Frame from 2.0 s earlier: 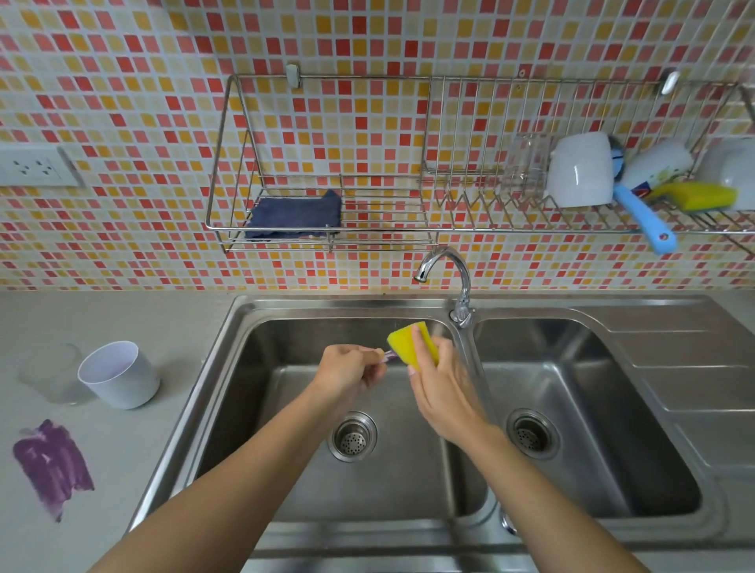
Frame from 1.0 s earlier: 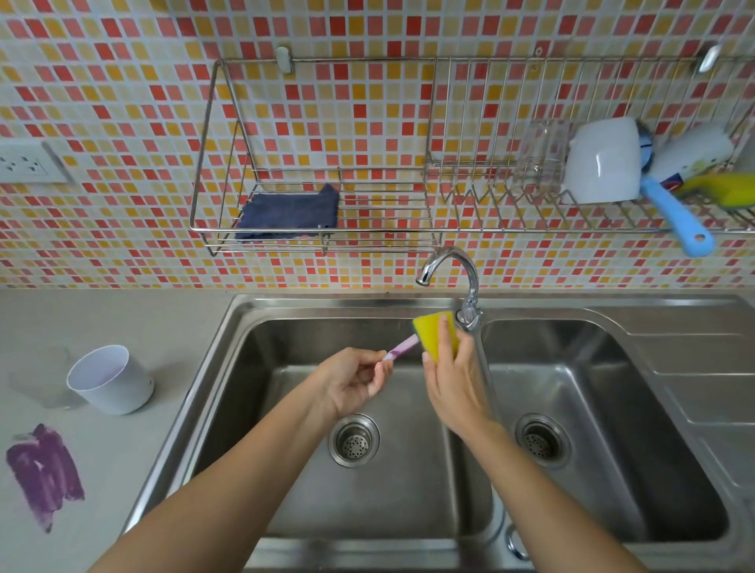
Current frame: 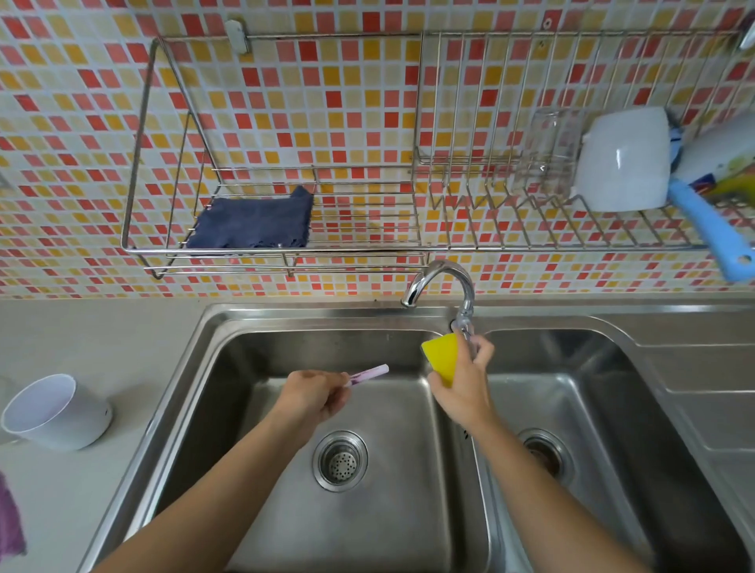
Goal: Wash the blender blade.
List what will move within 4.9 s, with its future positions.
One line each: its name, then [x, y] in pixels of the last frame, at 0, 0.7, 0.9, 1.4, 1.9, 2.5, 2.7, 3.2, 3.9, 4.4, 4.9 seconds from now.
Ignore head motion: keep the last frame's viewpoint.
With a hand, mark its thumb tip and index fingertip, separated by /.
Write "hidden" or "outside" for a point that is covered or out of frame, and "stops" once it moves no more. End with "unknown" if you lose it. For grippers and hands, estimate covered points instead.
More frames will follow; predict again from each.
yellow sponge: [441, 356] [419, 336] [419, 335] [427, 360] [443, 348] [433, 335] [424, 335] [428, 335] [431, 341] [445, 343] [430, 332]
small white stick (blade part): [368, 375] [398, 347] [399, 345] [409, 352] [401, 343] [403, 336] [398, 346] [401, 342] [400, 330] [415, 335] [403, 337]
left hand: [348, 379]/[349, 382] [397, 347]/[401, 347] [398, 346]/[403, 348] [407, 322]/[402, 336] [419, 339]/[405, 337] [400, 345]/[409, 349] [395, 339]/[404, 347] [392, 340]/[401, 343] [409, 327]/[404, 325] [405, 328]/[407, 329] [395, 335]/[404, 344]
right hand: [429, 376]/[453, 329] [416, 353]/[433, 313] [421, 352]/[436, 312] [422, 368]/[442, 329] [438, 358]/[459, 321] [427, 348]/[447, 309] [421, 349]/[438, 310] [420, 347]/[436, 310] [423, 353]/[446, 316] [431, 353]/[458, 317] [422, 347]/[443, 308]

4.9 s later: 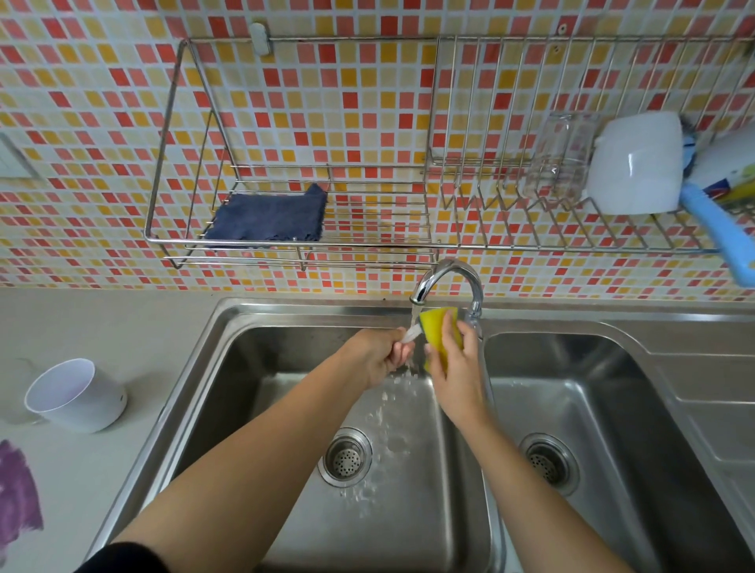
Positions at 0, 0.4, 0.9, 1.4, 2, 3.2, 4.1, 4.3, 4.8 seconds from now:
yellow sponge: [438, 331] [444, 324] [421, 338] [409, 350] [414, 372] hidden [384, 293] [356, 179] [356, 217]
small white stick (blade part): [410, 334] [416, 331] [404, 339] [380, 330] [359, 340] [363, 346] [301, 339] [274, 346] [247, 361]
left hand: [403, 332]/[411, 341] [405, 330]/[411, 339] [400, 333]/[406, 340] [371, 328]/[372, 335] [347, 338]/[351, 353] [371, 359]/[360, 332] [312, 345]/[303, 323] [284, 348]/[274, 332] [255, 364]/[249, 326]
right hand: [430, 345]/[451, 307] [428, 338]/[454, 302] [414, 350]/[440, 309] [406, 340]/[416, 311] [408, 375]/[419, 398] [435, 384]/[436, 389] [356, 291]/[367, 255] [327, 186]/[349, 150] [328, 192]/[335, 172]

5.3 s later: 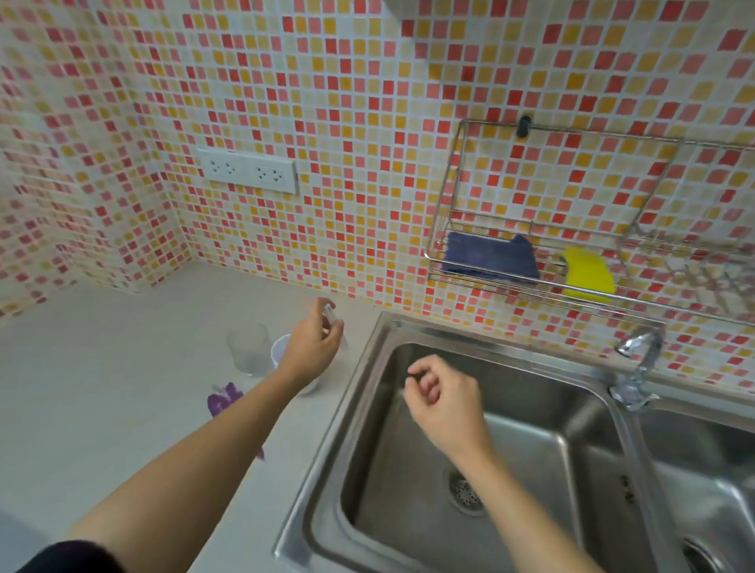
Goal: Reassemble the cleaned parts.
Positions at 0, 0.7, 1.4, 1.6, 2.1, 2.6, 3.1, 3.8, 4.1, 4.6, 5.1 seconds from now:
small white stick (blade part): [329, 315] [301, 339] [300, 333] [300, 335] [293, 347] [293, 356] [297, 358] hidden hidden hidden hidden
white cup-shaped housing: [289, 359] [304, 367] [298, 363] [300, 362] [298, 363] [296, 365] [299, 362] [319, 352] [294, 348] [277, 340] [285, 340]
clear container: [249, 348] [249, 348] [249, 348] [249, 348] [249, 348] [249, 348] [255, 346] [292, 363] [279, 365] stops
left hand: [337, 316]/[330, 307] [300, 342]/[304, 335] [299, 328]/[302, 329] [296, 333]/[303, 334] [298, 346]/[301, 344] [297, 345]/[303, 348] [247, 362]/[258, 312] [287, 385]/[297, 338] [286, 382]/[285, 346] [285, 379]/[290, 351] [288, 376]/[294, 344]
right hand: [401, 383]/[400, 375] [263, 373]/[317, 344] [270, 365]/[307, 340] [271, 364]/[309, 340] [274, 371]/[308, 341] [274, 376]/[303, 344] [270, 386]/[306, 355] [320, 377]/[325, 326] [303, 369]/[300, 313] [254, 343]/[284, 308] [273, 341]/[300, 313]

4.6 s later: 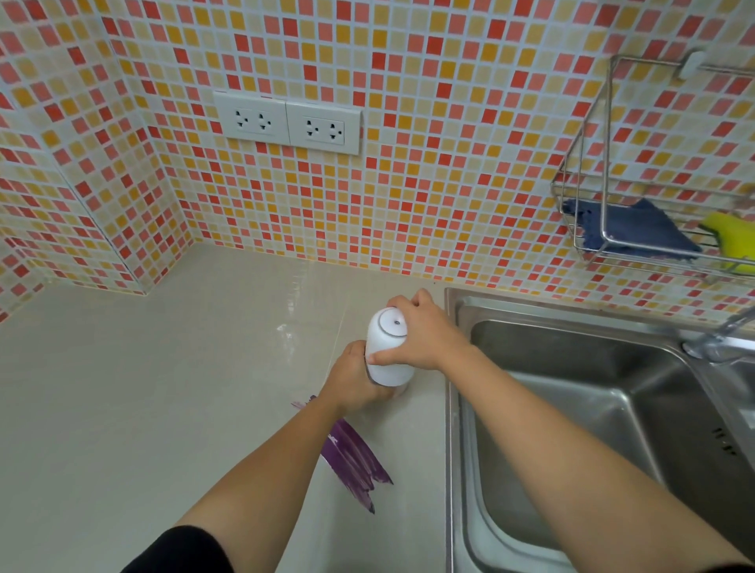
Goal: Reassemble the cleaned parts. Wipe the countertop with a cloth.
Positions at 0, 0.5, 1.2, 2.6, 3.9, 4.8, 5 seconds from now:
dark blue cloth: [632, 229] [632, 229] [632, 229] [619, 226] [250, 355] [247, 419] [315, 409]
left hand: [406, 391]/[388, 353] [403, 386]/[392, 344] [383, 394]/[380, 354] [706, 234]/[650, 228] [269, 313]/[274, 314] [276, 409]/[273, 385] [337, 413]/[340, 391]
right hand: [372, 357]/[386, 306] [394, 350]/[405, 309] [389, 367]/[410, 326] outside/[748, 227] [422, 411]/[422, 371] [430, 435]/[438, 402] [432, 437]/[437, 402]

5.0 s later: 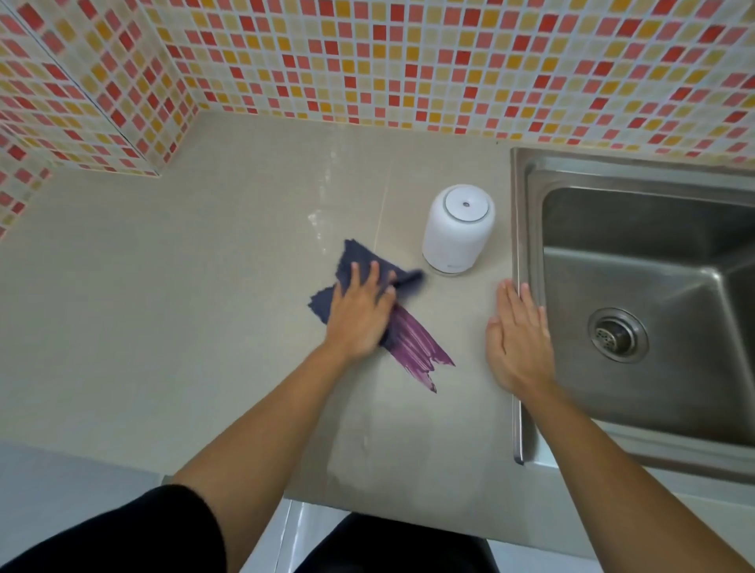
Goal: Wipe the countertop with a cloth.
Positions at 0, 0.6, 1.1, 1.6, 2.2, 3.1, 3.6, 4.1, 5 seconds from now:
white cup-shaped housing: [458, 227] [458, 227] [458, 227] [458, 227] [458, 227] [467, 216] [539, 174] [553, 162] [430, 202]
dark blue cloth: [363, 293] [342, 352] [343, 361] [360, 339] [321, 302] [274, 269] [307, 318] [460, 316] [263, 226]
left hand: [390, 296]/[390, 273] [364, 357]/[367, 321] [366, 373]/[375, 337] [391, 349]/[395, 323] [367, 308]/[362, 275] [302, 272]/[302, 245] [305, 324]/[335, 296] [453, 349]/[486, 332] [294, 234]/[298, 211]
right hand: [499, 319]/[504, 283] [502, 320]/[505, 282] [507, 320]/[508, 282] [509, 319]/[507, 282] [506, 319]/[505, 283] [436, 256]/[476, 209] [494, 218]/[549, 166] [503, 206]/[558, 157] [400, 241]/[446, 197]

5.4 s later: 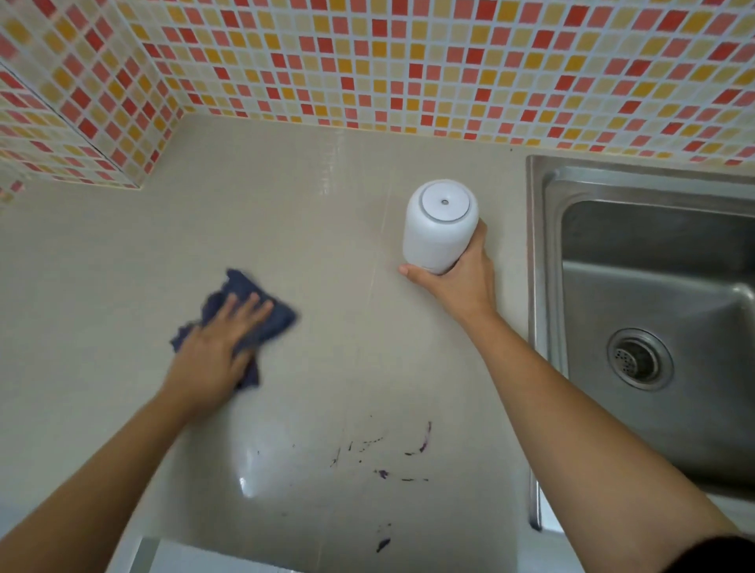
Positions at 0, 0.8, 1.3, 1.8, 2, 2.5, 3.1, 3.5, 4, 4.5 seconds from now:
dark blue cloth: [234, 327] [139, 360] [187, 495] [261, 518] [208, 435] [95, 468] [308, 461] [341, 518] [369, 529] [406, 559]
left hand: [253, 324]/[264, 288] [176, 332]/[159, 301] [203, 505]/[218, 446] [275, 520]/[275, 459] [228, 423]/[213, 382] [103, 464]/[79, 441] [328, 454]/[321, 399] [385, 514]/[358, 451] [396, 527]/[387, 459] outside/[439, 513]
right hand: [401, 270]/[467, 213] [468, 424]/[496, 369] [472, 417]/[493, 365] [483, 422]/[497, 367] [496, 462]/[516, 397] [496, 475]/[516, 407] [499, 473]/[515, 408] [512, 480]/[515, 407] [514, 480]/[517, 407] [566, 536]/[558, 453]

